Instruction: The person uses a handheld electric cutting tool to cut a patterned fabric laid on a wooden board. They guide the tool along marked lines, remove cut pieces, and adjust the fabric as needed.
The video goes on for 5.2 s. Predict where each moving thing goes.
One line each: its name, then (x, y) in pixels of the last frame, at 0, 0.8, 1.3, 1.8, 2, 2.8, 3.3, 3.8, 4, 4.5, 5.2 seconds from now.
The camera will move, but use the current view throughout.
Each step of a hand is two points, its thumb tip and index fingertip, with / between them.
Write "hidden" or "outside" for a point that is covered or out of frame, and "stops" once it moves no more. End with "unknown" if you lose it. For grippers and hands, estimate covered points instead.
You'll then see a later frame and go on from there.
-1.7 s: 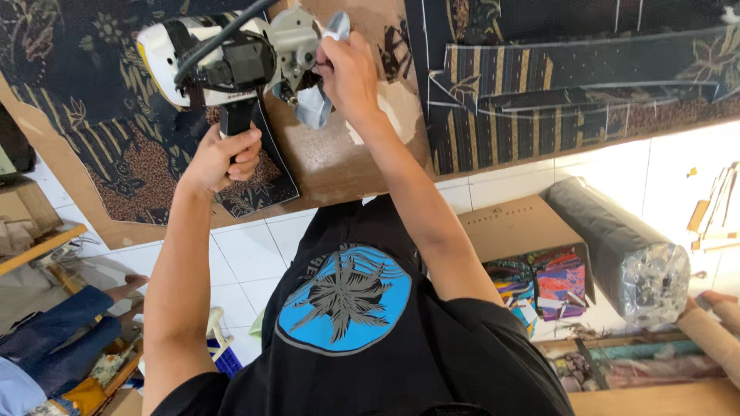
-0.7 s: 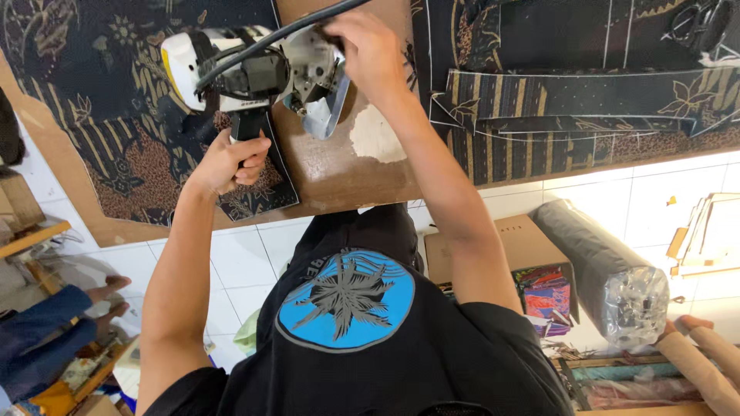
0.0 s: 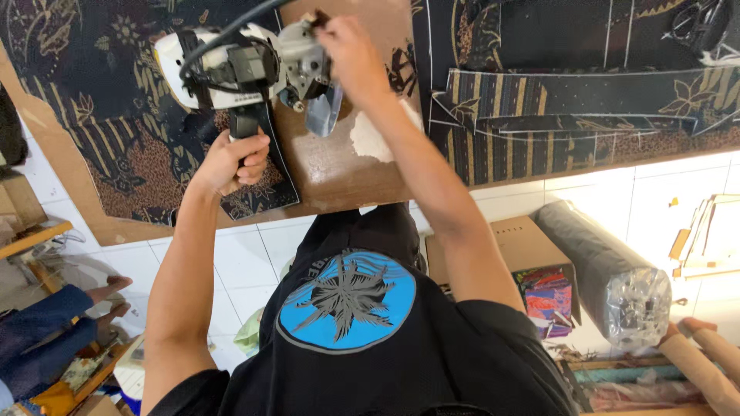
white electric rotary fabric cutter: (243, 69) (236, 64) (241, 70) (268, 77) (273, 78) (264, 74) (270, 75) (279, 80) (291, 82) (358, 96) (383, 87)
small dark fabric scrap: (318, 23) (318, 69) (296, 67) (321, 73) (344, 94) (349, 76) (317, 75) (332, 70) (344, 101) (289, 151) (354, 121)
left hand: (264, 136)/(255, 143) (258, 135)/(250, 139) (266, 139)/(254, 147) (283, 144)/(268, 156) (287, 146)/(271, 157) (283, 143)/(266, 160) (286, 148)/(265, 162) (295, 151)/(279, 165) (307, 152)/(294, 158) (355, 154)/(354, 149) (388, 158)/(385, 155)
right hand: (332, 42)/(314, 28) (324, 54)/(320, 51) (303, 90)/(294, 69) (337, 90)/(340, 83) (342, 107)/(340, 94) (353, 79)/(349, 68) (324, 94)/(322, 79) (334, 87)/(333, 67) (343, 101)/(341, 87) (301, 176)/(284, 149) (365, 153)/(350, 135)

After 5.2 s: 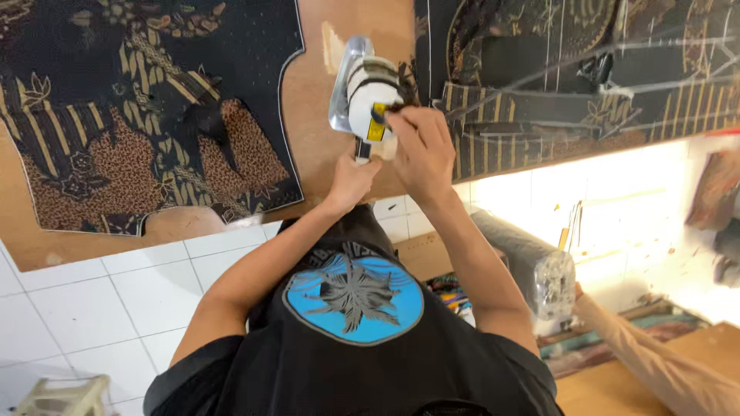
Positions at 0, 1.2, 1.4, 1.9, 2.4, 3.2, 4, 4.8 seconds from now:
white electric rotary fabric cutter: (370, 98) (370, 98) (372, 95) (390, 91) (407, 95) (413, 123) (443, 151) (444, 163)
small dark fabric scrap: (387, 113) (408, 200) (415, 260) hidden hidden hidden hidden hidden
folded batik fabric strip: (210, 118) (210, 118) (210, 118) (210, 118) (225, 117) (194, 125) (181, 126) (181, 126)
left hand: (377, 162)/(373, 159) (382, 170)/(370, 150) (382, 172)/(368, 144) (271, 143)/(241, 116) (238, 127)/(218, 107) (205, 155)/(175, 127) (366, 228)/(348, 186) (385, 256)/(385, 226)
right hand: (392, 143)/(385, 125) (407, 205)/(406, 196) (412, 258)/(413, 251) (409, 181)/(420, 168) (383, 136)/(394, 137) (409, 202)/(402, 199) (441, 251)/(430, 236) (434, 256)/(426, 237)

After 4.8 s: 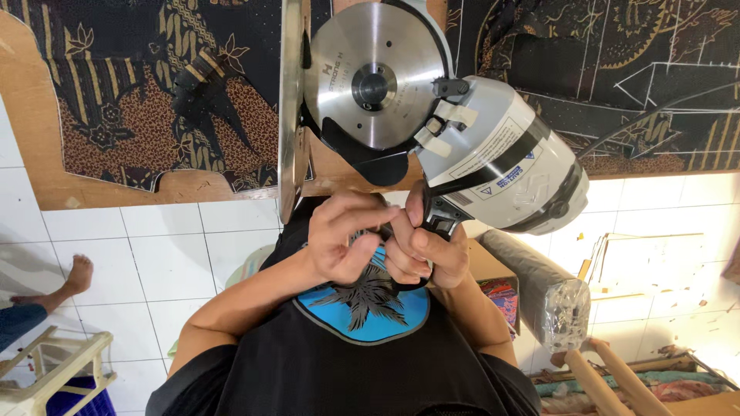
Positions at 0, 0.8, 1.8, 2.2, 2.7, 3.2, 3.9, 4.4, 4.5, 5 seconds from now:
white electric rotary fabric cutter: (439, 127) (435, 114) (406, 92) (403, 85) (404, 86) (390, 91) stops
left hand: (376, 234)/(378, 198) (374, 220)/(365, 166) (350, 219)/(350, 216) (347, 214)/(347, 204) (342, 213)/(333, 210) (311, 214)/(311, 210) (337, 329)/(346, 337) outside outside (354, 407)/outside
right hand: (422, 234)/(419, 217) (418, 219)/(412, 204) (401, 146)/(404, 151) (391, 143)/(393, 141) (403, 156)/(394, 155) (330, 236)/(329, 240) outside outside outside outside

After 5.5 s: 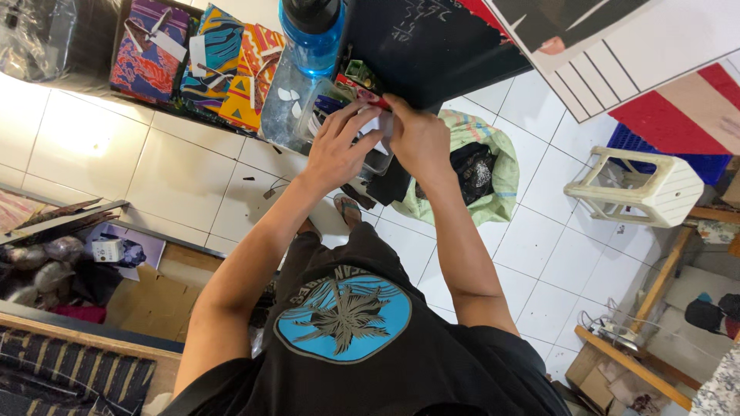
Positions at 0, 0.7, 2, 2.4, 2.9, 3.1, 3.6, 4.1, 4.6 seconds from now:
small screwdriver: hidden hidden (299, 336) (273, 391) (264, 376) (253, 365) (213, 382) (208, 405) (210, 404)
left hand: (363, 145)/(376, 135) (364, 127)/(375, 114) (286, 358)/(271, 360) (262, 415)/(260, 410) (266, 392)/(264, 385) (258, 379)/(257, 371) (241, 373)/(225, 360) (235, 376)/(216, 363) (238, 384)/(222, 375)
right hand: (394, 116)/(384, 94) (386, 95)/(391, 81) (314, 320)/(301, 317) (282, 378)/(268, 386) (269, 374)/(254, 384) (255, 359)/(245, 370) (219, 375)/(205, 388) (211, 395)/(199, 410) (215, 388)/(203, 412)

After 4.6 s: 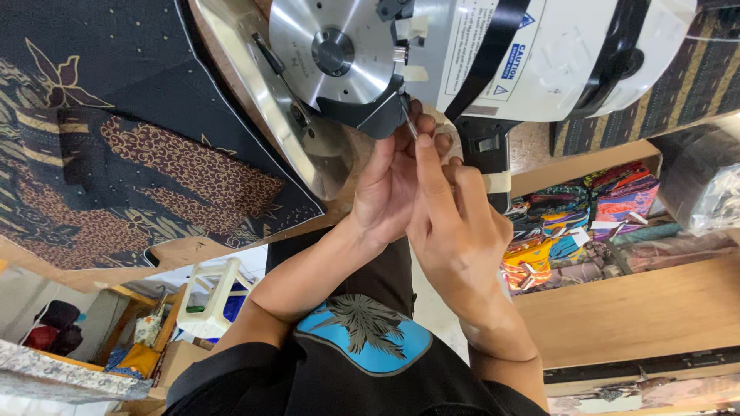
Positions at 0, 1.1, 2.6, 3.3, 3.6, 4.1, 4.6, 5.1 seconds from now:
small screwdriver: (414, 131) (406, 143) (411, 122) (400, 132) (399, 131) (405, 127) stops
left hand: (381, 134)/(414, 117) (376, 129)/(404, 117) (373, 124)/(409, 113) (373, 120)/(403, 105) (374, 123)/(406, 106) (378, 124)/(410, 112) (382, 121)/(410, 110) (375, 124)/(406, 99)
right hand: (432, 180)/(424, 140) (425, 185)/(419, 143) (424, 170)/(425, 129) (417, 177)/(413, 137) (419, 178)/(414, 136) (417, 179)/(411, 136) (419, 177)/(413, 135) (417, 174)/(410, 128)

